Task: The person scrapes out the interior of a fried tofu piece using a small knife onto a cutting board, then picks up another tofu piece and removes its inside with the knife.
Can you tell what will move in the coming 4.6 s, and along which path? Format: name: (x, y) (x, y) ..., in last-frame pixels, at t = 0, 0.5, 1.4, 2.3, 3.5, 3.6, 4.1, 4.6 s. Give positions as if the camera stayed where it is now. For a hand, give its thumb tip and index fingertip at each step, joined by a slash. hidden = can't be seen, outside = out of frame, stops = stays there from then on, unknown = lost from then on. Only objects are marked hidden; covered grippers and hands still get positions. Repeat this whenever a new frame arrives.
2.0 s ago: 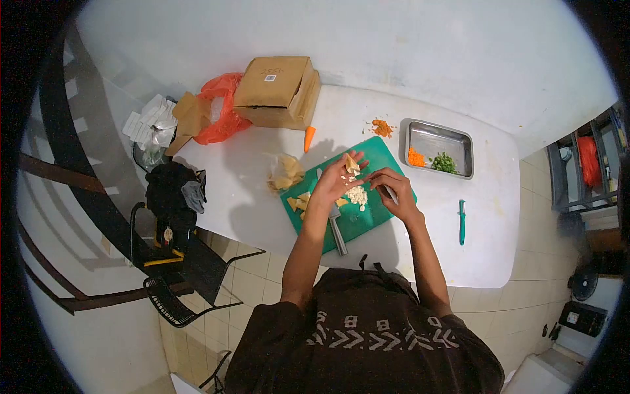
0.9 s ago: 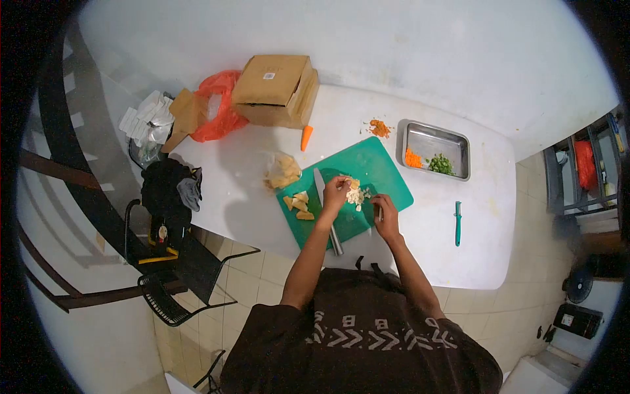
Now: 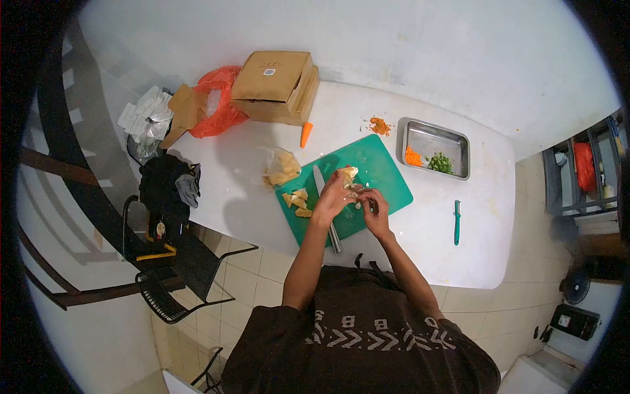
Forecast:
metal spoon: (372, 204) (376, 207) (363, 217) (376, 218) (370, 224) (367, 225) (372, 217) (372, 212)
fried tofu piece: (348, 173) (341, 172) (332, 166) (293, 197) stops
fried tofu piece: (337, 198) (337, 198) (337, 198) (337, 198) (337, 198) (337, 198) (334, 190) (326, 190)
left hand: (340, 173)/(348, 169) (333, 171)/(346, 167) (322, 170)/(331, 162) (281, 200)/(289, 199) (318, 200)/(316, 189) (329, 205)/(328, 192) (333, 197)/(329, 187) (315, 192)/(321, 188)
right hand: (363, 201)/(361, 198) (370, 203)/(369, 199) (359, 209)/(355, 207) (374, 211)/(369, 211) (366, 217)/(365, 214) (365, 221)/(362, 215) (368, 219)/(361, 210) (369, 210)/(365, 210)

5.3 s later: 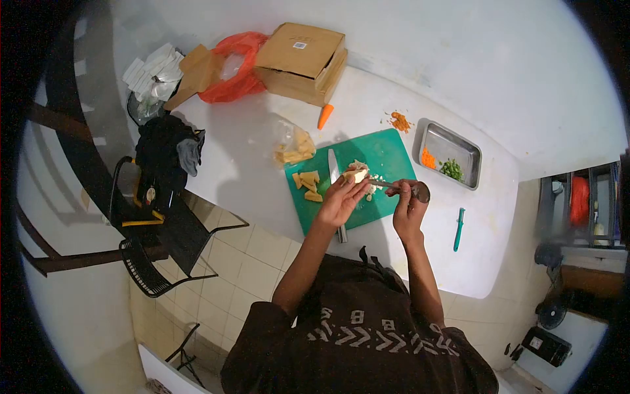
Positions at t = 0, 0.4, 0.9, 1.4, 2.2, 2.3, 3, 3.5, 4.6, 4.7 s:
metal spoon: (399, 187) (401, 189) (402, 191) (398, 192) (398, 196) (397, 194) (393, 199) stops
right hand: (404, 182)/(397, 186) (405, 184)/(398, 187) (402, 185)/(395, 188) (401, 186)/(392, 189) (399, 191)/(392, 193) (397, 191)/(392, 192) (393, 193)/(385, 197) (393, 193)/(384, 197) (387, 190)/(382, 192) (387, 191)/(382, 193)

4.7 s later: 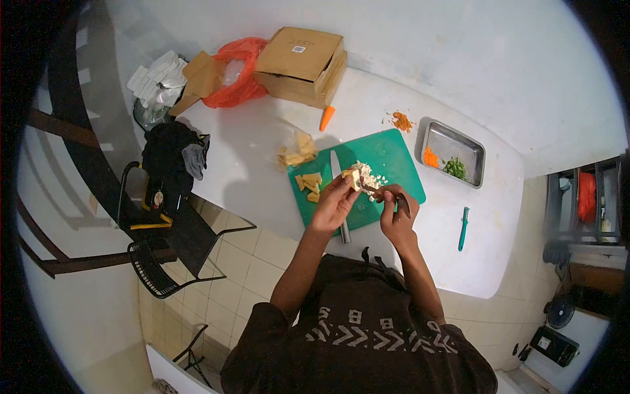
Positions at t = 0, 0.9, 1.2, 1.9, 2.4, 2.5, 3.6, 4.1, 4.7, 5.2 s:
metal spoon: (388, 196) (390, 194) (392, 192) (397, 189) (394, 187) (391, 180) (397, 172) (400, 173) stops
fried tofu piece: (352, 178) (354, 180) (356, 181) (359, 183) (360, 175) (361, 173) (366, 170) stops
left hand: (345, 178)/(354, 171) (347, 179)/(355, 171) (349, 181)/(356, 173) (349, 181)/(358, 175) (352, 174)/(360, 169) (355, 171)/(362, 167) (361, 168)/(366, 163) stops
right hand: (384, 191)/(380, 193) (386, 189)/(382, 190) (388, 186)/(383, 188) (396, 182)/(385, 187) (392, 179)/(384, 183) (391, 175)/(384, 178) (399, 168)/(390, 170) (398, 169)/(393, 172) (399, 169)/(393, 172) (403, 170)/(397, 173)

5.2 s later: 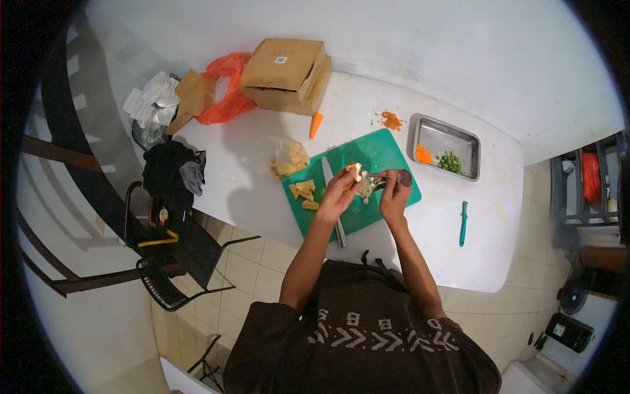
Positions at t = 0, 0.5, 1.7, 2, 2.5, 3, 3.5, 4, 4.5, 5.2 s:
right hand: (389, 171)/(384, 174) (388, 170)/(383, 173) (388, 170)/(383, 173) (390, 169)/(383, 172) (389, 174)/(381, 175) (388, 174)/(381, 177) (384, 172)/(378, 175) (382, 174)/(378, 174) (383, 180)/(375, 175) (383, 188)/(374, 176)

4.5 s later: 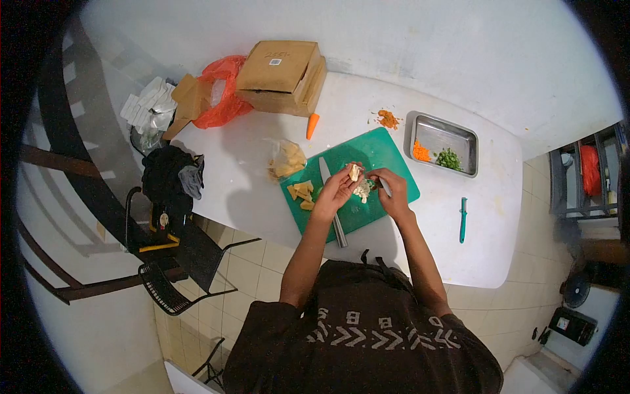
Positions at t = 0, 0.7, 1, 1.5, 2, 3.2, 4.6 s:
left hand: (347, 166)/(355, 165) (346, 165)/(355, 163) (348, 164)/(359, 161) (348, 161)/(359, 158) (351, 160)/(360, 157) stops
right hand: (380, 179)/(372, 174) (380, 187)/(370, 176) (377, 189)/(368, 176) (371, 193)/(364, 180) (377, 193)/(369, 178) (381, 187)/(371, 180) (383, 193)/(371, 181)

